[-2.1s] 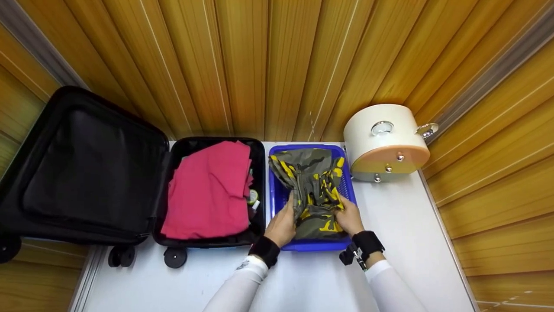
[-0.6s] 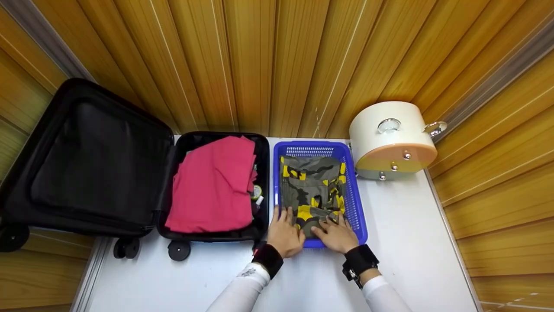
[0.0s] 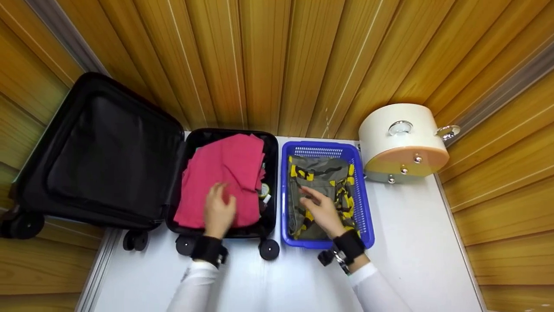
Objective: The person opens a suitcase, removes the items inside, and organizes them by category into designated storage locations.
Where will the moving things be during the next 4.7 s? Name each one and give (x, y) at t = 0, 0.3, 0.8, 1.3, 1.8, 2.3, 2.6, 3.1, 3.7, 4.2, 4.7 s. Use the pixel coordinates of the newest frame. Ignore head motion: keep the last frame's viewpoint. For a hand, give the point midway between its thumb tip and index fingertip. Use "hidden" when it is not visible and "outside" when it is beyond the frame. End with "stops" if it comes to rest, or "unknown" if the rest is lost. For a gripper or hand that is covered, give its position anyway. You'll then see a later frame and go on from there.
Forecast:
pink garment: (222, 181) (224, 181) (224, 181) (227, 181) (227, 180) (229, 175) (230, 173) (234, 170) (235, 180) (242, 166) (262, 160)
left hand: (235, 192) (203, 188) (199, 198) (208, 191) (203, 189) (211, 179) (215, 174) (218, 173) (216, 187) (217, 181) (237, 178)
right hand: (306, 196) (271, 191) (257, 192) (253, 191) (250, 194) (257, 187) (259, 184) (261, 176) (263, 175) (273, 161) (302, 156)

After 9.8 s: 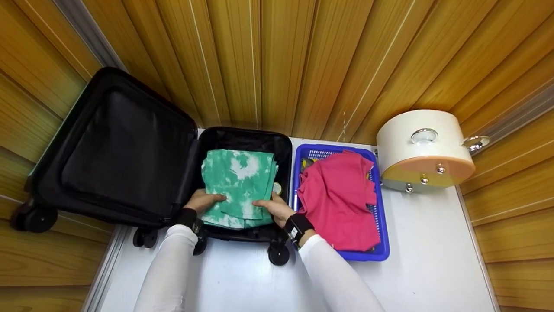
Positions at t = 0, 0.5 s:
left hand: (221, 197) (228, 179)
right hand: (264, 199) (269, 188)

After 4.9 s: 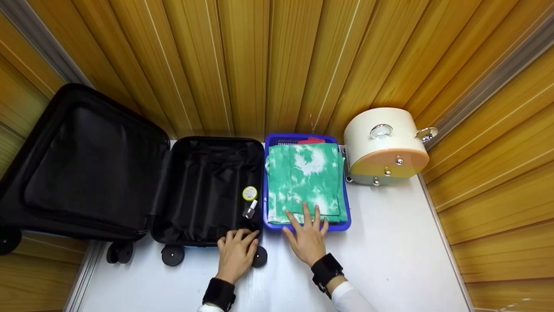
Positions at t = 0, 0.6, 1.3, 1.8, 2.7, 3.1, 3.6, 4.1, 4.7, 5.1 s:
round cream drawer organizer: (385, 146) (385, 146) (383, 146) (386, 154) (400, 207) (404, 236) (393, 251) stops
left hand: (262, 238) (261, 239) (262, 238) (262, 238) (261, 238) (261, 239) (261, 239) (298, 246) (374, 262) (384, 265)
right hand: (290, 223) (292, 213) (417, 129) (420, 147) (433, 200) (438, 235) (435, 251) (423, 227) stops

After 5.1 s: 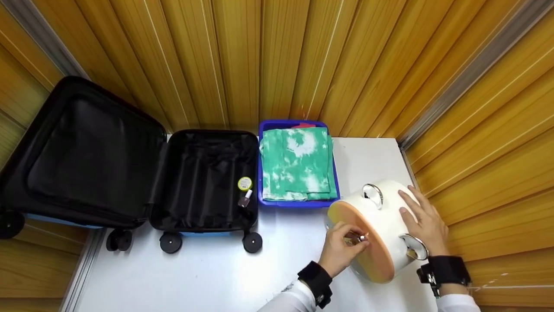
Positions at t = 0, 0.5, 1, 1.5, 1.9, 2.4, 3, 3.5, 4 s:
small dark cosmetic tube: hidden hidden hidden hidden hidden hidden hidden (243, 190) (302, 201)
left hand: (372, 242) (369, 242) (343, 256) (341, 258) (303, 229) (252, 205) (249, 217) (254, 192) (315, 208)

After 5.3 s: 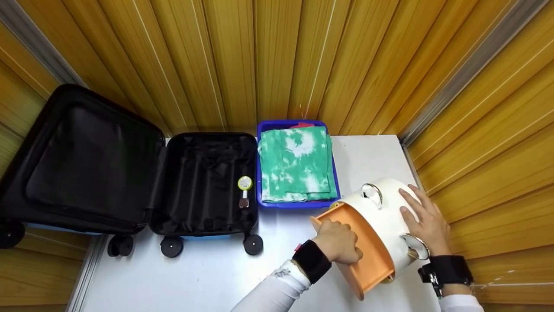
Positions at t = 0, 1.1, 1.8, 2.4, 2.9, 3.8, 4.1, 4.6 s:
left hand: (361, 250) (339, 263) (358, 252) (372, 244) (359, 247) (338, 264) (330, 272) (328, 270)

